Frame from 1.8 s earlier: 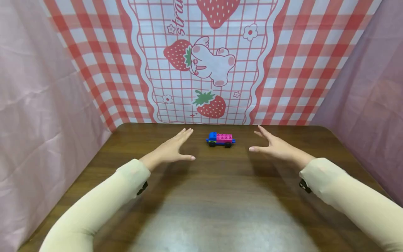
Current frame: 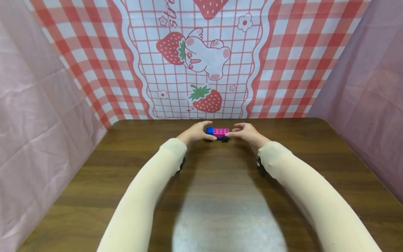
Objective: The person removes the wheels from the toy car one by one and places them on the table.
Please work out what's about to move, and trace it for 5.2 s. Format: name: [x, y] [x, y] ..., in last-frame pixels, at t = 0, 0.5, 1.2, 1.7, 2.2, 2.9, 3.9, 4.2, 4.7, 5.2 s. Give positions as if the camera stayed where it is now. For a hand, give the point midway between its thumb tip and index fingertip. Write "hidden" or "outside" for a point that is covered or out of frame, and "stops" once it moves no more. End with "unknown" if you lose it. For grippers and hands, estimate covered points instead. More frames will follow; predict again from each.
pink and blue toy car: [219, 134] [219, 134] [219, 133] [217, 131] [214, 128] [215, 125] [213, 132] [210, 133] stops
black toy wheel: [225, 140] [225, 140] [224, 139] [224, 136] [222, 133] [224, 130] [224, 131] [221, 132] [218, 132] [217, 132]
black toy wheel: hidden hidden hidden hidden [205, 135] [206, 134] [207, 143] [205, 145] stops
right hand: [234, 129] [231, 133] [229, 133] [229, 129] [227, 126] [229, 122] [226, 121] [224, 122] [222, 128] [220, 134]

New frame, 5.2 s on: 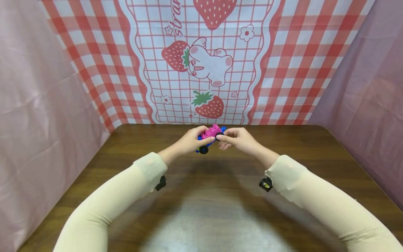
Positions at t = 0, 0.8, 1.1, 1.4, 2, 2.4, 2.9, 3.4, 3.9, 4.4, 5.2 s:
black toy wheel: [219, 137] [220, 136] [220, 136] [220, 137] [219, 136] [218, 137] [218, 136] [224, 135] [234, 133] [240, 134] [241, 139]
right hand: [221, 138] [220, 140] [219, 140] [220, 141] [223, 137] [223, 134] [224, 134] [231, 133] [240, 133] [245, 134] [246, 138]

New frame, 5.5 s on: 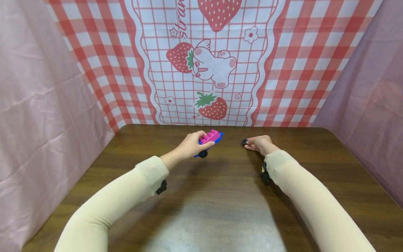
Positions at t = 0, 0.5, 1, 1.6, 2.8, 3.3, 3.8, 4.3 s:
pink and blue toy car: [210, 141] [210, 142] [210, 145] [211, 147] [217, 146] [218, 142] [218, 139] [220, 137]
black toy wheel: [203, 153] [203, 155] [203, 158] [205, 159] [213, 157] [214, 154] [214, 151] [218, 149]
left hand: [215, 142] [215, 143] [215, 145] [217, 147] [220, 147] [221, 142] [221, 139] [223, 137]
right hand: [251, 140] [250, 141] [254, 141] [254, 140] [249, 127] [242, 128] [236, 135] [227, 147]

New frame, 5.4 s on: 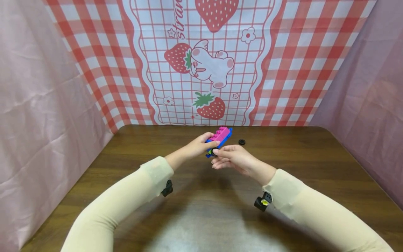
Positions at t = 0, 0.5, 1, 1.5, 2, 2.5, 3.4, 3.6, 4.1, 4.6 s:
black toy wheel: [214, 152] [214, 153] [214, 152] [214, 154] [214, 153] [214, 153] [217, 152] [218, 150] [223, 146] [231, 141]
right hand: [217, 154] [216, 157] [217, 156] [215, 158] [216, 159] [217, 158] [219, 152] [222, 150] [229, 144] [237, 140]

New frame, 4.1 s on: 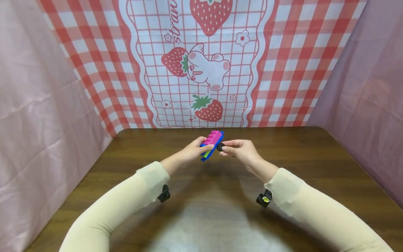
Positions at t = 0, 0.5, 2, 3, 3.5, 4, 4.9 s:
black toy wheel: [221, 147] [229, 142] [249, 138] [246, 140] stops
right hand: [226, 145] [235, 140] [254, 137] [257, 140] [253, 139] [253, 138] [236, 135]

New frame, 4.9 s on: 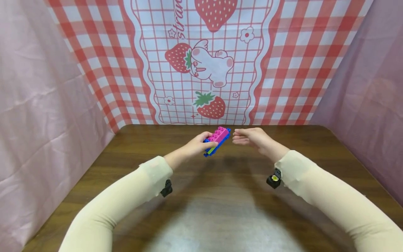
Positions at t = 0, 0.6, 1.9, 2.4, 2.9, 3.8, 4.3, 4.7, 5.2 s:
pink and blue toy car: [217, 140] [219, 140] [219, 148] [217, 148] [214, 145] [221, 141] [220, 143] [216, 142] [212, 141]
left hand: [221, 140] [222, 142] [219, 135] [217, 134] [211, 133] [223, 138] [227, 142] [221, 141] [216, 139]
right hand: [239, 132] [226, 137] [223, 140] [223, 143] [222, 146] [230, 132] [228, 132] [231, 132] [225, 139]

